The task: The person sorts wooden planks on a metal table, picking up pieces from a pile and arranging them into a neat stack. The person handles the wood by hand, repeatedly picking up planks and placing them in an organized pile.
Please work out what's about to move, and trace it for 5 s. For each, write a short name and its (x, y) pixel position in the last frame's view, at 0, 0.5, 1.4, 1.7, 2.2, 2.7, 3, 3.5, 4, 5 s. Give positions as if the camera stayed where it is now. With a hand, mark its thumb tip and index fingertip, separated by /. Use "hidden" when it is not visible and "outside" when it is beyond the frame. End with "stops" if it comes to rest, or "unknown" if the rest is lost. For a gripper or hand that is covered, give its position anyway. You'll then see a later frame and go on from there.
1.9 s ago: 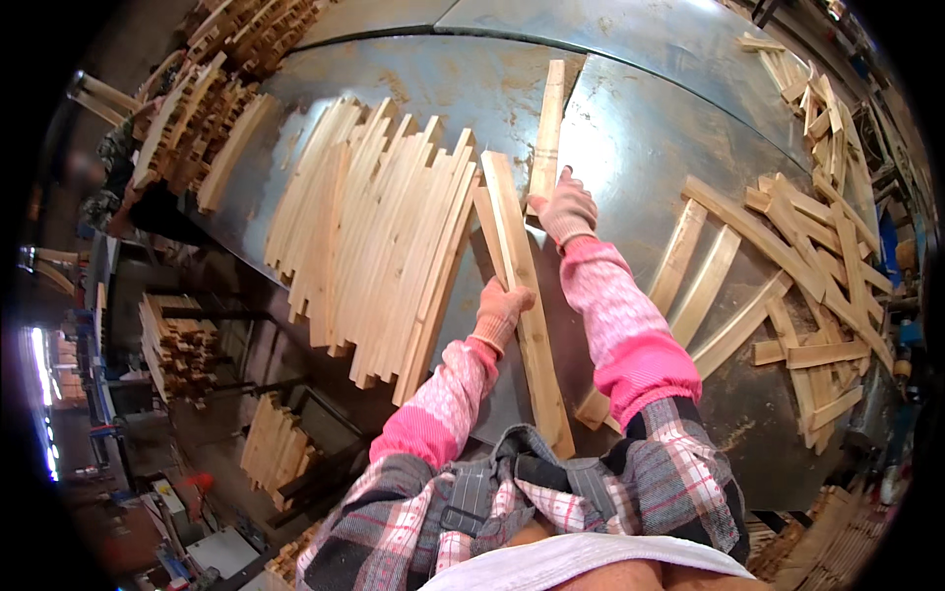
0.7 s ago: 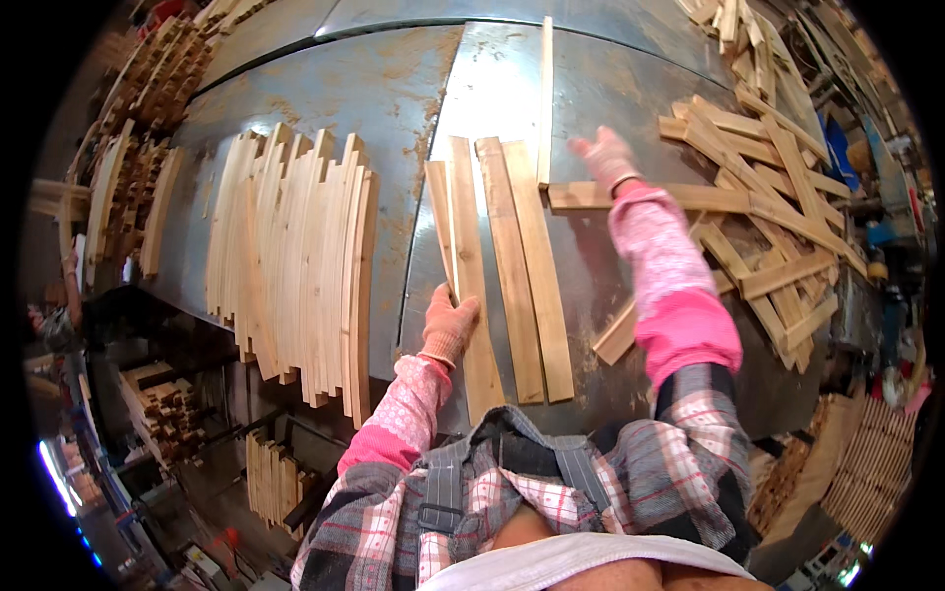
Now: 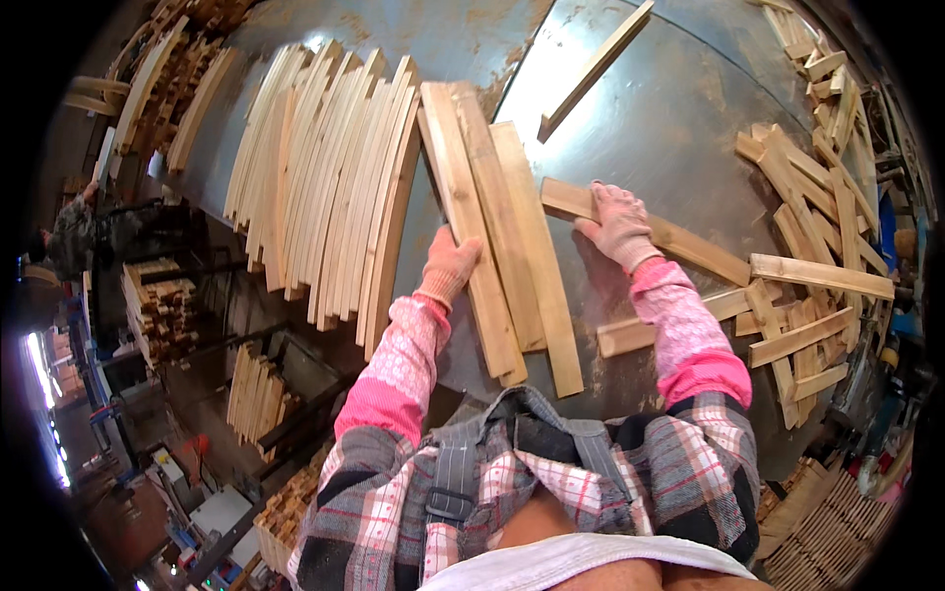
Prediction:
row of aligned wooden planks: (320, 185) (320, 185) (320, 185) (342, 205) (354, 218) (354, 218) (354, 218) (354, 218) (354, 218) (291, 163)
pair of wooden planks: (467, 229) (462, 238) (409, 203) (398, 235) (412, 235) (415, 231) (410, 234) (405, 207) (422, 187) (362, 196)
reddish wooden plank: (498, 214) (497, 213) (453, 231) (421, 233) (434, 233) (431, 235) (430, 240) (416, 222) (435, 219) (349, 195)
light wooden plank: (539, 259) (538, 260) (468, 227) (431, 236) (442, 238) (442, 239) (445, 241) (431, 229) (448, 227) (356, 194)
curved brownish plank: (650, 232) (623, 196) stops
left hand: (476, 242)/(465, 236) (460, 238)/(457, 231) (412, 220)/(389, 206) (311, 234)/(301, 219) (387, 355)/(389, 341) (392, 349)/(409, 345) (395, 353)/(403, 345) (394, 334)/(375, 307) (409, 292)/(390, 275) (265, 219)/(247, 203)
right hand: (589, 213)/(599, 194) (544, 338)/(573, 284) (448, 302)/(468, 258) (418, 271)/(443, 262) (426, 243)/(450, 249) (410, 251)/(442, 234) (431, 245)/(447, 240) (428, 245)/(432, 243) (434, 249)/(436, 244) (341, 209)/(361, 206)

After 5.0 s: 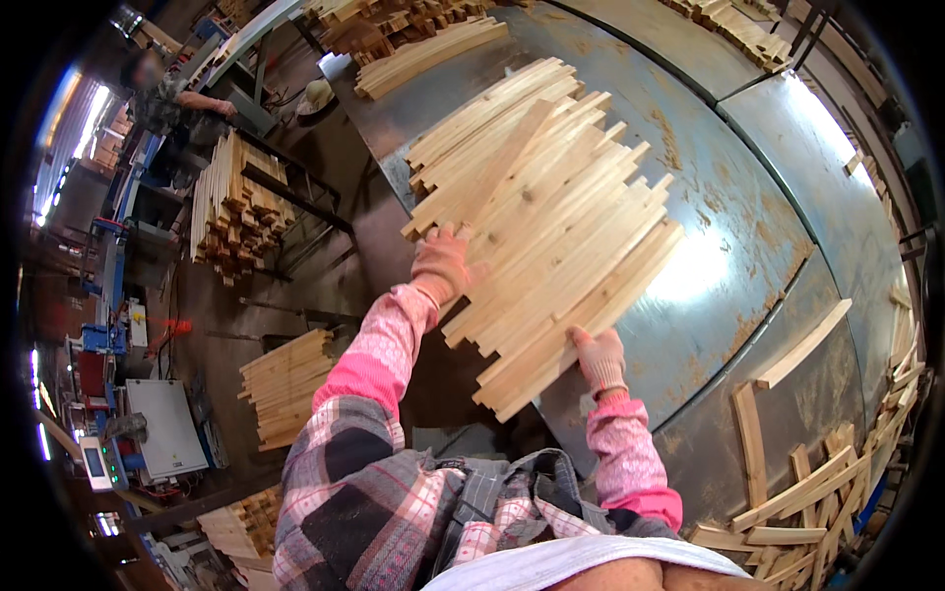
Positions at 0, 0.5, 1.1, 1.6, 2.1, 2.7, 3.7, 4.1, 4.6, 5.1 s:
row of aligned wooden planks: (539, 229) (486, 140) (502, 150) stops
pale wooden plank: (806, 344) (806, 344) (788, 342) (784, 471) (779, 538) (786, 538) hidden hidden hidden hidden
tan wooden plank: hidden hidden (770, 442) (770, 442) (744, 431) (698, 416) (725, 395) (654, 290) (563, 207) (539, 221)
curved wooden plank: hidden hidden (768, 485) (768, 484) (750, 539) (702, 427) (730, 401) (661, 304) (569, 226) (541, 236)
knotty wooden plank: hidden hidden (810, 420) (810, 420) (810, 420) (810, 420) (743, 419) (725, 396) (713, 399) (814, 455)
left hand: (483, 271)/(466, 229) (504, 222)/(498, 187) (680, 349)/(694, 326) (757, 466)/(772, 426) (731, 456)/(733, 452) (675, 461)/(682, 410) (712, 424)/(711, 390) (635, 337)/(634, 293) (535, 263)/(522, 232) (742, 360)/(762, 325)
right hand: (575, 330)/(585, 335) (507, 222)/(518, 229) (748, 388)/(747, 386) (708, 519)/(736, 523) (710, 590)/(712, 562) (648, 488)/(667, 471) (689, 482)/(681, 465) (674, 485)/(664, 477) (643, 495)/(641, 492) (785, 458)/(811, 461)

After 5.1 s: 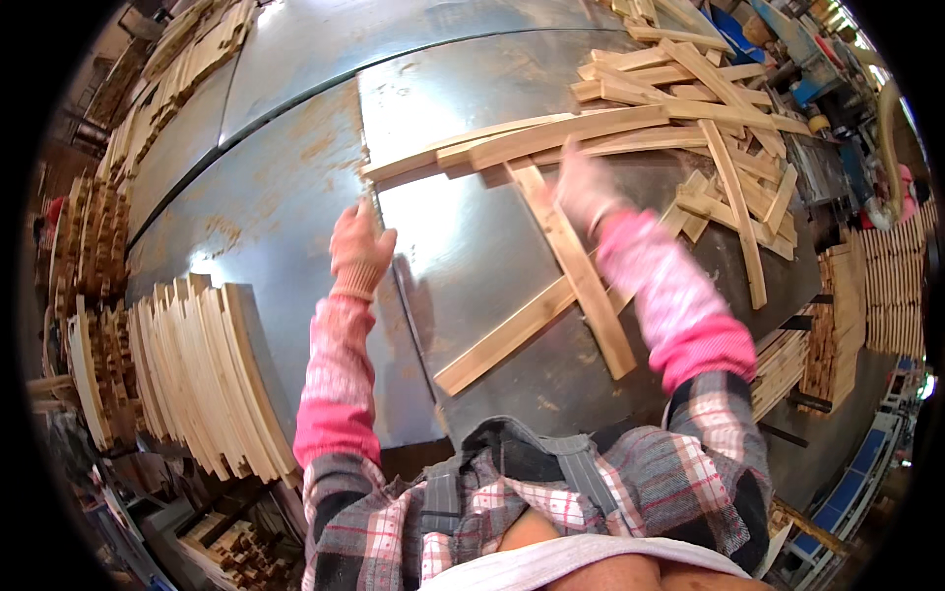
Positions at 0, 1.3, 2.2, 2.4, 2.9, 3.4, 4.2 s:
curved brownish plank: (539, 313) (539, 313) (539, 313) (539, 313) (539, 344) (541, 333) (428, 262)
knotty wooden plank: (569, 133) (401, 325) (332, 360) (335, 360) (264, 371) (249, 377) hidden
long wooden plank: (472, 143) (388, 383) (317, 386) (319, 372) (251, 372) (239, 369) hidden
wooden plank: (576, 269) (549, 270) (362, 367) (355, 371) (280, 375) (263, 385) hidden
tan wooden plank: hidden hidden (382, 299) (382, 299) (382, 299) (342, 286) (414, 240)
pale wooden plank: hidden hidden (543, 121) (543, 121) (543, 121) (543, 121) (507, 141)
left hand: (393, 231)/(366, 197) (408, 337)/(410, 332) (364, 383)/(338, 366) (388, 374)/(327, 355) (296, 388)/(269, 377) (377, 273)/(341, 237) (426, 341)/(396, 323)
right hand: (546, 184)/(582, 136) (542, 237)/(582, 216) (360, 331)/(369, 319) (363, 341)/(364, 331) (514, 323)/(518, 307) (533, 330)/(581, 310) (481, 148)/(496, 125)

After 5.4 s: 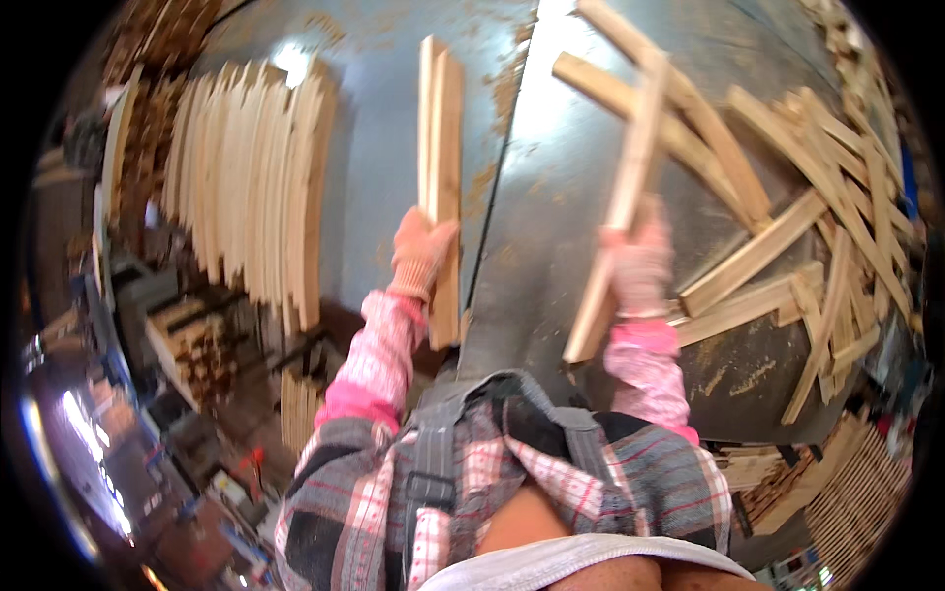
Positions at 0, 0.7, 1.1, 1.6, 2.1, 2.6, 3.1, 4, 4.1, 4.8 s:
curved brownish plank: (447, 199) (466, 210) (372, 217) (351, 228) (342, 236) (264, 266) (320, 218) hidden hidden hidden
tan wooden plank: (428, 170) (419, 210) (293, 260) (275, 267) (258, 282) (145, 433) (258, 278) hidden hidden hidden
pale wooden plank: (623, 207) (515, 194) (433, 182) (423, 192) (409, 209) (334, 211) (349, 200) hidden hidden hidden
pair of curved wooden planks: (679, 126) (630, 119) (561, 162) (452, 233) (393, 219) (328, 221) (355, 209) hidden hidden hidden
pair of light wooden planks: hidden (479, 199) (479, 199) (479, 199) (479, 199) (542, 228) (567, 286) (562, 173) (558, 165) (622, 155)
straight wooden plank: hidden hidden hidden hidden hidden hidden (700, 150) (691, 145) (676, 145) (605, 150)
reddish wooden plank: hidden hidden hidden hidden hidden hidden hidden (808, 116) (808, 116) (769, 99)
left hand: (457, 223)/(436, 222) (513, 244)/(450, 214) (432, 240)/(382, 211) (409, 246)/(368, 217) (399, 241)/(359, 201) (275, 211)/(336, 185) (360, 232)/(336, 199) (523, 204)/(519, 182) (524, 197)/(515, 172) (565, 212)/(529, 162)
right hand: (610, 232)/(637, 202) (690, 208)/(709, 150) (602, 231)/(592, 199) (483, 267)/(467, 261) (457, 236)/(486, 219) (573, 190)/(592, 177) (543, 374)/(598, 358) (607, 183)/(657, 179) (594, 192)/(643, 181) (695, 119)/(697, 124)

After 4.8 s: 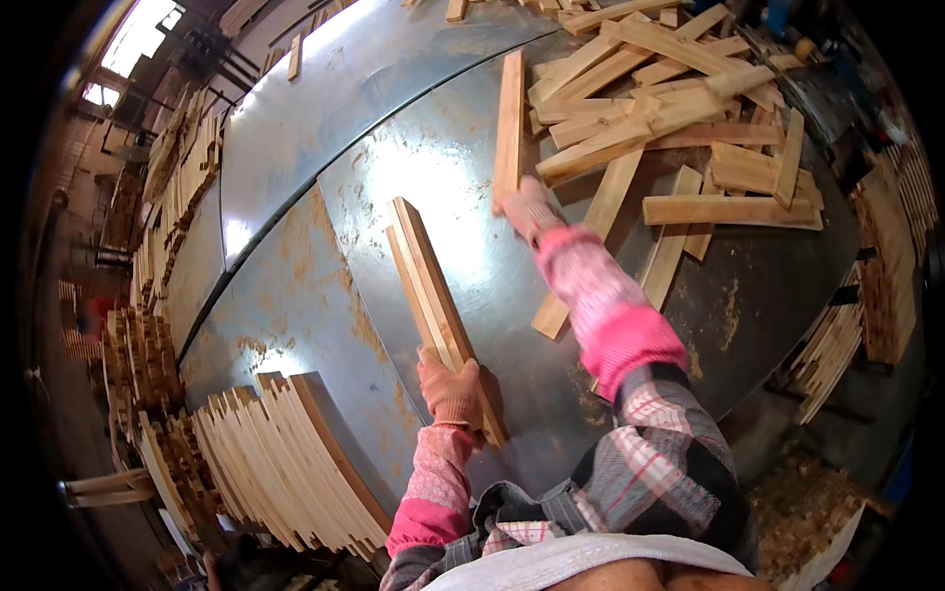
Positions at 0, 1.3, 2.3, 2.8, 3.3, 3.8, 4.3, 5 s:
pair of light wooden planks: (434, 318) (448, 307) (431, 350) (428, 418) (357, 491) (326, 492) (319, 479) hidden
straight wooden plank: (446, 307) (460, 298) (457, 323) (458, 381) (382, 456) (344, 466) (345, 444) hidden
reddish wooden plank: (509, 133) (473, 298) (460, 325) (458, 394) (378, 468) (344, 471) (338, 451) hidden
yellowish wooden plank: (635, 136) (650, 149) (529, 298) (488, 361) (408, 439) (363, 444) (364, 412) hidden
left hand: (471, 362)/(423, 349) (495, 349)/(427, 332) (494, 344)/(426, 332) (469, 398)/(438, 376) (394, 466)/(388, 459) (412, 477)/(385, 462) (406, 478)/(381, 460) (411, 476)/(394, 452)
right hand: (499, 204)/(509, 201) (594, 165)/(588, 165) (520, 276)/(527, 262) (486, 365)/(491, 347) (407, 452)/(411, 436) (424, 446)/(429, 427) (383, 442)/(393, 426) (388, 430)/(389, 421)

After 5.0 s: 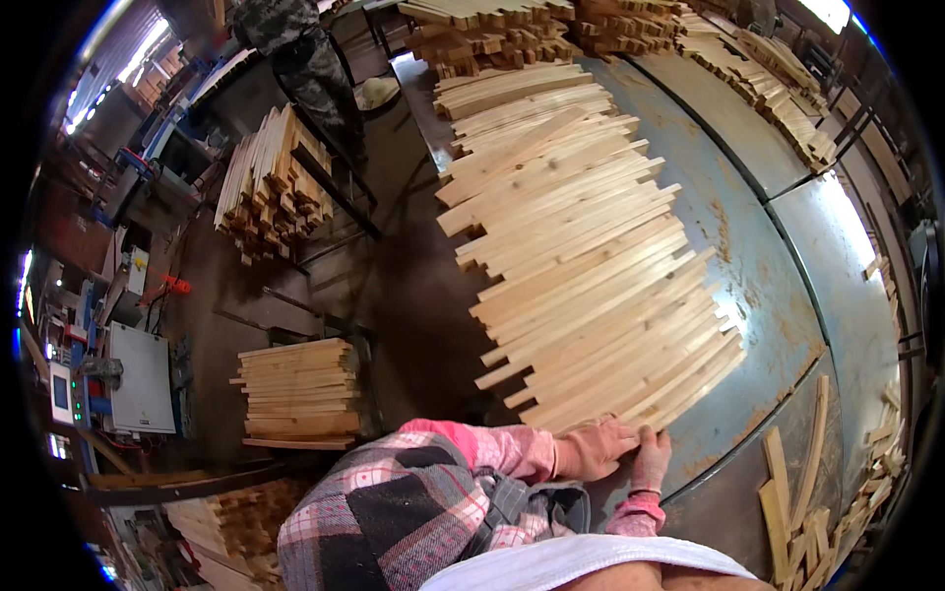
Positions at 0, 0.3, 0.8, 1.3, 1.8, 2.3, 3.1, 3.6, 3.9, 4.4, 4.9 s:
row of aligned wooden planks: (576, 259) (572, 244) (558, 216) (548, 192) (551, 191) (552, 197) (597, 262) stops
wooden plank with rough end: hidden hidden hidden hidden hidden hidden (746, 523) (746, 523) (742, 548) (736, 573) (718, 491)
light wooden plank: hidden hidden hidden hidden hidden hidden outside outside outside outside (679, 555)
left hand: (613, 465)/(638, 444) (517, 266)/(514, 240) (471, 118)/(470, 120) (489, 129)/(480, 129) (474, 123)/(470, 117) (520, 164)/(527, 145) (548, 433)/(565, 431) (705, 505)/(733, 483) (696, 542)/(697, 522) (717, 551)/(703, 569) (625, 504)/(635, 477)
right hand: (648, 425)/(647, 417) (649, 429)/(647, 431) (662, 473)/(646, 482) (656, 470)/(637, 483) (649, 475)/(630, 489) (617, 425)/(603, 437) (643, 514)/(647, 526) (673, 583)/outside (677, 585)/outside outside (611, 537)/(609, 526)

